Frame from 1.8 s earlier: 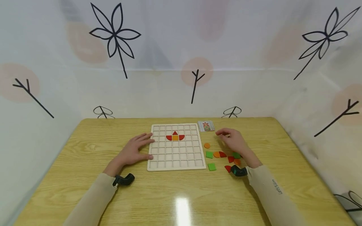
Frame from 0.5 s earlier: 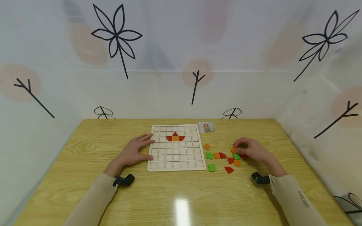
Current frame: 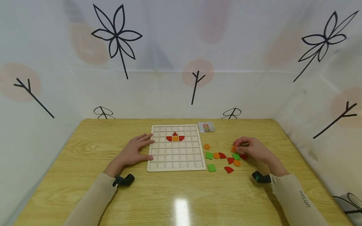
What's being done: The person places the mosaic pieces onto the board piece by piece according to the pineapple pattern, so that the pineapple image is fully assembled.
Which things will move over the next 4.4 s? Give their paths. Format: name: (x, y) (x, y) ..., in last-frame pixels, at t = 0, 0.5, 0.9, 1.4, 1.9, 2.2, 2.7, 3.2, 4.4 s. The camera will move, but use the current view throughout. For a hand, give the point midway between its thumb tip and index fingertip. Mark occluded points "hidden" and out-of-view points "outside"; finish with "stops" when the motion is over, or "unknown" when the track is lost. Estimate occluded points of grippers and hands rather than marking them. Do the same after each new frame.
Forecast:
orange round mosaic piece: (234, 149) (224, 143) (210, 144) (188, 143) (177, 143) stops
right hand: (241, 148) (231, 143) (216, 145) (193, 142) (182, 144) (181, 145) (181, 146) (180, 147) (205, 142)

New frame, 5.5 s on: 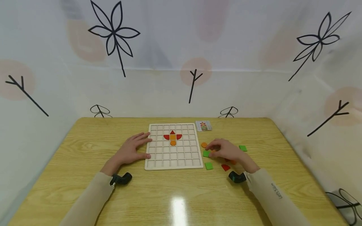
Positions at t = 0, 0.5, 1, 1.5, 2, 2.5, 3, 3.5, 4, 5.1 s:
red quarter-circle mosaic piece: hidden (219, 154) (220, 148) (220, 141) (206, 140) (185, 138) (180, 141) stops
right hand: (212, 154) (222, 153) (222, 150) (223, 145) (210, 140) (190, 139) (184, 141) (184, 143) (184, 143) (194, 138)

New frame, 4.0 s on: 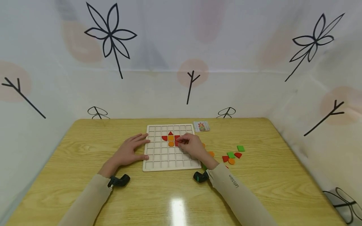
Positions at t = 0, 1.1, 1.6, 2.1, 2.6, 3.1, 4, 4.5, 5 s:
red quarter-circle mosaic piece: (226, 159) (226, 159) (226, 159) (225, 159) (222, 155) (220, 150) (206, 142) (190, 143) (176, 142)
right hand: (182, 144) (192, 138) (220, 144) (228, 160) (225, 156) (225, 151) (212, 143) (196, 144) (182, 144)

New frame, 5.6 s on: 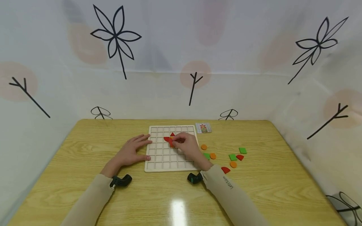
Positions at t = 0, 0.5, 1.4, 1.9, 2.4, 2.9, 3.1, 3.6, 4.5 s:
red quarter-circle mosaic piece: (171, 142) (169, 143) (167, 145) (167, 145) (166, 145) (166, 148) (166, 147) stops
right hand: (177, 143) (175, 145) (171, 148) (171, 148) (171, 148) (170, 149) (169, 150) (171, 147) (180, 138)

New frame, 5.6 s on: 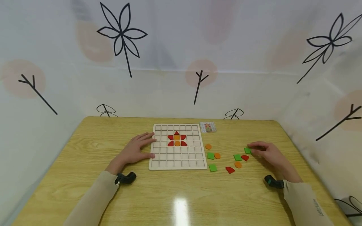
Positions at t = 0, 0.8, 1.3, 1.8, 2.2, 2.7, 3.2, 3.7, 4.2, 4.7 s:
green square mosaic piece: (248, 151) (251, 149) (251, 148) (250, 146) (235, 143) (209, 141) (182, 148) (179, 148) stops
right hand: (255, 148) (255, 148) (255, 147) (257, 144) (241, 143) (215, 143) (187, 149) stops

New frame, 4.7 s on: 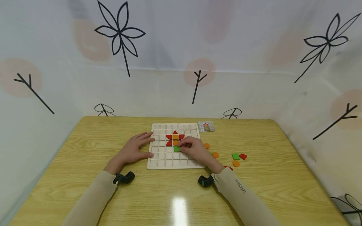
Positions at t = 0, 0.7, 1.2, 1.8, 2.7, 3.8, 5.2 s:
orange round mosaic piece: (215, 155) (215, 155) (215, 155) (215, 155) (216, 153) (218, 144) (186, 150)
right hand: (183, 149) (184, 147) (202, 138) (220, 150) (220, 153) (223, 144) (190, 151)

